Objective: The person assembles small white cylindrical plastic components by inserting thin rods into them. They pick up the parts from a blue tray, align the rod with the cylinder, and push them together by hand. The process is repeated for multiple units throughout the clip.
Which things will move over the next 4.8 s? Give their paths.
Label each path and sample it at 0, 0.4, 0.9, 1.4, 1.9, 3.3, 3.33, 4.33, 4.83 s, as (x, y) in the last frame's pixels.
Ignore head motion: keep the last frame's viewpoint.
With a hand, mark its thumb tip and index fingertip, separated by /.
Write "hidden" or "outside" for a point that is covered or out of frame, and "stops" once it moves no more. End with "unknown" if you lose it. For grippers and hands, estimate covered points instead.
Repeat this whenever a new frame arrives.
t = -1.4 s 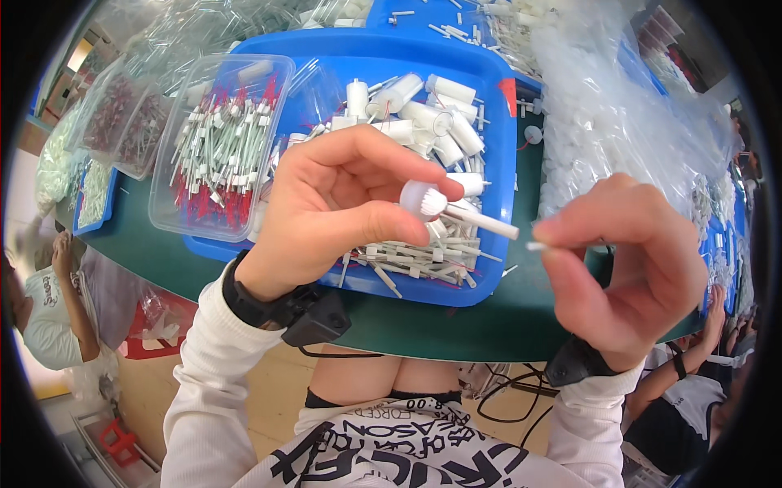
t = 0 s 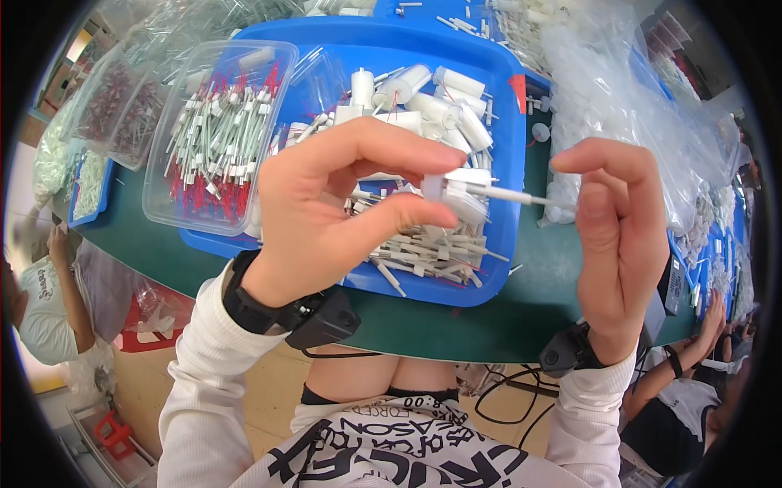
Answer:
translucent cap with white stem and red wires: (440, 187) (431, 180) (436, 182) (438, 190) (436, 179) (410, 148) (412, 148) (370, 116) (372, 123)
thin white rod: (538, 200) (551, 189) (510, 190) (509, 194) (507, 185) (499, 156) (502, 155) (429, 96) (446, 101)
left hand: (435, 217)/(437, 161) (418, 202)/(427, 154) (402, 184)/(424, 155) (423, 215)/(435, 169) (422, 207)/(430, 156) (418, 172)/(417, 121) (420, 170)/(420, 119) (380, 130)/(381, 104) (381, 139)/(378, 109)
right hand: (576, 186)/(564, 157) (573, 179)/(544, 142) (526, 188)/(516, 220) (512, 196)/(516, 196) (535, 183)/(514, 201) (555, 155)/(559, 147) (545, 162)/(550, 152) (506, 13)/outside (499, 7)/outside

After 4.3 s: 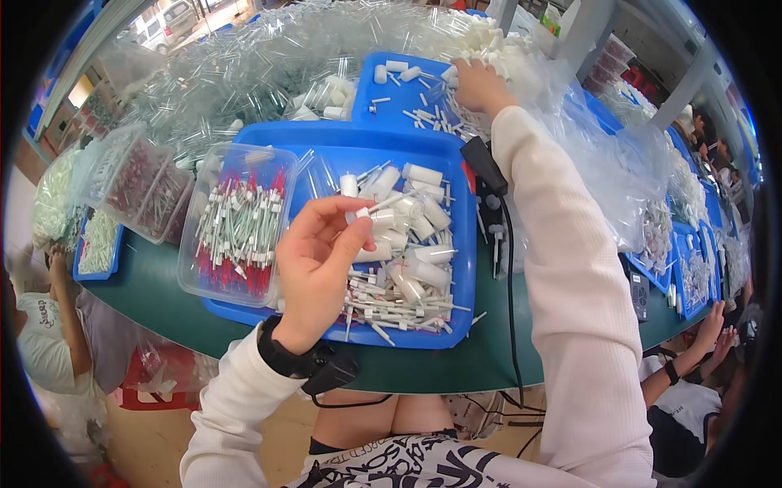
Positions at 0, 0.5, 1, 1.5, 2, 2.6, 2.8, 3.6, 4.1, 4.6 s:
translucent cap with white stem and red wires: (358, 216) (360, 221) (356, 207) (357, 207) (314, 198) (320, 205) (323, 206) (348, 202) (357, 208) (362, 212)
thin white rod: (398, 198) (410, 200) (394, 184) (376, 168) (358, 150) (368, 164) (371, 167) hidden hidden hidden
white cylinder: hidden hidden hidden hidden hidden hidden hidden (482, 92) (495, 173) (507, 210)
white cylinder: hidden hidden hidden hidden hidden hidden hidden hidden (470, 166) (455, 197)
left hand: (366, 226)/(365, 206) (367, 233)/(364, 210) (355, 216)/(360, 200) (356, 213)/(361, 197) (306, 204)/(316, 183) (315, 211)/(317, 194) (319, 213)/(320, 195) (346, 207)/(349, 190) (360, 217)/(364, 198) (367, 223)/(366, 201)
right hand: (463, 90)/(458, 72) (457, 87)/(448, 71) (449, 88)/(459, 80) (501, 136)/(500, 155) (482, 144)/(493, 144) (468, 82)/(481, 60) (472, 86)/(481, 65) (464, 106)/(473, 86) (471, 180)/(472, 174) (478, 226)/(476, 186)

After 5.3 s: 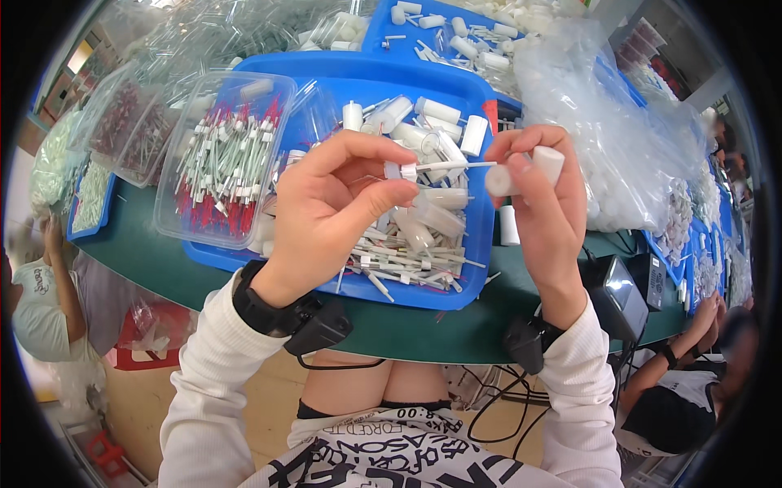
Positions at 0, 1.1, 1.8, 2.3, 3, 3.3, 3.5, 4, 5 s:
translucent cap with white stem and red wires: (401, 172) (398, 166) (412, 188) (328, 128) (361, 164) (368, 159) (361, 160) (361, 166) (371, 181)
white cylinder: (501, 181) (478, 171) (454, 193) (369, 118) (397, 146) (406, 156) (398, 157) (399, 162) (410, 178)
white cylinder: (546, 167) (532, 188) (526, 211) (517, 209) (503, 205) (503, 205) (503, 205) hidden hidden
clear plastic tube: hidden hidden hidden hidden hidden hidden hidden (511, 180) (475, 181)
left hand: (400, 186)/(400, 156) (399, 184)/(402, 148) (410, 207)/(411, 169) (365, 145)/(339, 100) (385, 167)/(374, 138) (396, 176)/(392, 133) (399, 180)/(393, 138) (397, 181)/(392, 145) (405, 192)/(394, 168)
right hand: (524, 159)/(520, 143) (490, 191)/(490, 157) (475, 210)/(471, 176) (536, 151)/(540, 144) (527, 172)/(525, 153) (518, 184)/(515, 158) (516, 193)/(513, 166) (511, 192)/(508, 170) (492, 201)/(489, 162)

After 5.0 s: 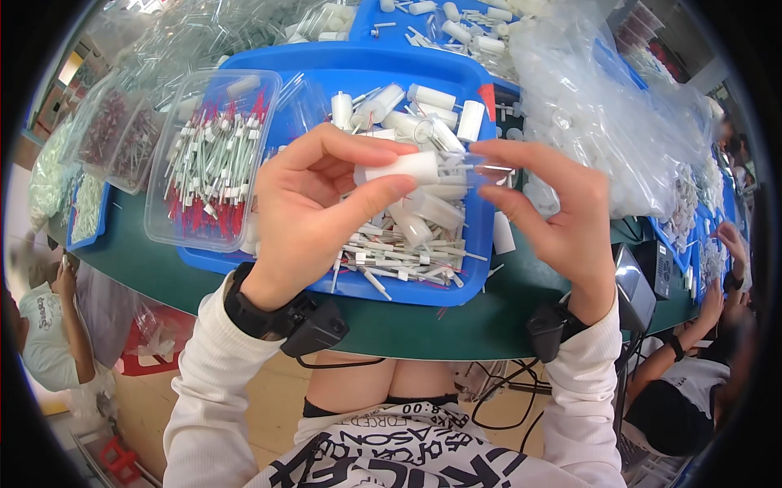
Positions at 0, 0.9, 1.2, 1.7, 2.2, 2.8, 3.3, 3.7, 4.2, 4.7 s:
translucent cap with white stem and red wires: (362, 174) (387, 146) (395, 159) (410, 178) (422, 189) (427, 209) (432, 218) (433, 213) stops
white cylinder: (403, 170) (429, 151) (439, 165) (451, 184) (460, 197) (469, 216) (474, 221) (473, 224) (473, 217) (471, 214)
clear plastic tube: (474, 170) (482, 159) (463, 170) (457, 186) (462, 198) (471, 216) (476, 221) (476, 224) (475, 217) (473, 214)
left hand: (399, 185)/(386, 160) (373, 168)/(379, 131) (385, 174)/(391, 143) (395, 193)/(403, 164) (400, 199)/(417, 176) (404, 231)/(411, 189) (407, 238)/(424, 203) (420, 249)/(414, 191) (409, 237)/(424, 194) (408, 227)/(408, 182)
right hand: (493, 191)/(489, 149) (490, 188)/(484, 142) (472, 197)/(465, 148) (462, 212)/(456, 162) (446, 213)/(450, 171) (445, 239)/(459, 184) (448, 240)/(457, 190) (459, 232)/(463, 199) (459, 231)/(460, 192) (451, 239)/(458, 187)

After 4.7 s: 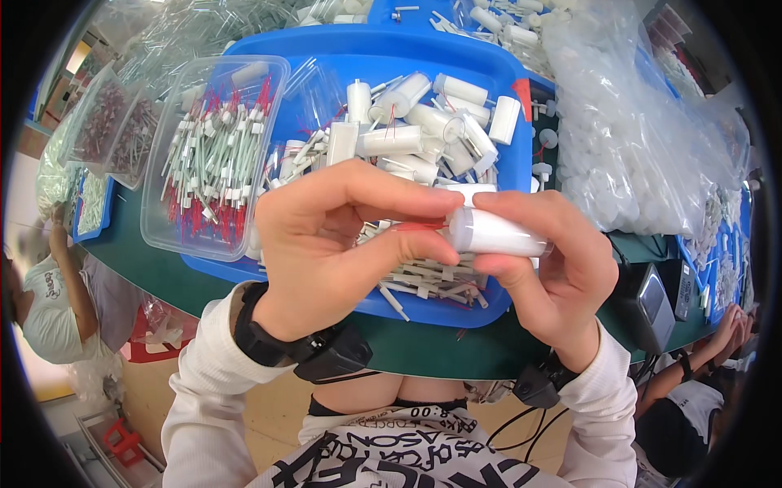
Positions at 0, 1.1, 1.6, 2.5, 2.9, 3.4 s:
translucent cap with white stem and red wires: (461, 229) (576, 204) (576, 187) (443, 187) (420, 153) hidden
white cylinder: (503, 234) (570, 229) (560, 220) (494, 186) (473, 151) (390, 139)
clear plastic tube: (506, 234) (570, 229) (560, 220) (496, 186) (476, 151) (390, 139)
left hand: (431, 246)/(435, 196) (418, 212)/(433, 160) (414, 212)/(432, 164) (435, 221)/(437, 159) (405, 180)/(400, 125) (376, 156)/(374, 113)
right hand: (479, 261)/(492, 202) (597, 190)/(573, 255) (602, 155)/(532, 203) (553, 225)/(556, 177) (550, 172)/(538, 137) (550, 202)/(545, 183)

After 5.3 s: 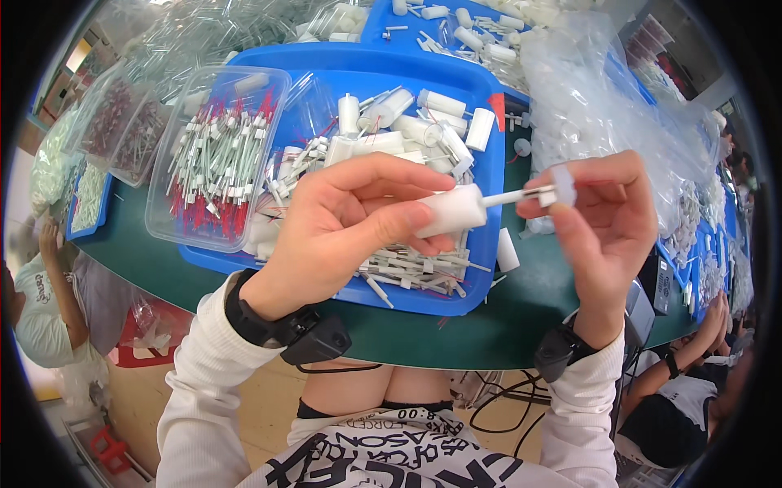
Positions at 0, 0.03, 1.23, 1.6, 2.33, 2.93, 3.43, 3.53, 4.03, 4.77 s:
white cylinder: (450, 211) (448, 213) (431, 222) (425, 240) (395, 220) (341, 204) (347, 145) (337, 136) (259, 107) (249, 102)
translucent cap with white stem and red wires: (557, 188) (553, 189) (486, 224) (468, 242) (424, 254) (349, 243) (363, 182) (353, 170) (287, 129) (266, 133)
left hand: (421, 219)/(445, 186) (419, 217)/(443, 186) (434, 243)/(445, 199) (417, 257)/(436, 209) (406, 209)/(401, 137) (326, 139)/(362, 111) (337, 138)/(371, 111) (329, 130)/(360, 104) (266, 114)/(277, 78) (246, 121)/(251, 78)
right hand: (558, 202)/(576, 171) (554, 203)/(572, 172) (489, 245)/(492, 205) (472, 262)/(474, 225) (422, 304)/(458, 230) (342, 248)/(376, 236) (503, 196)/(507, 167) (471, 221)/(472, 186) (463, 178)/(475, 146) (326, 107)/(319, 98)

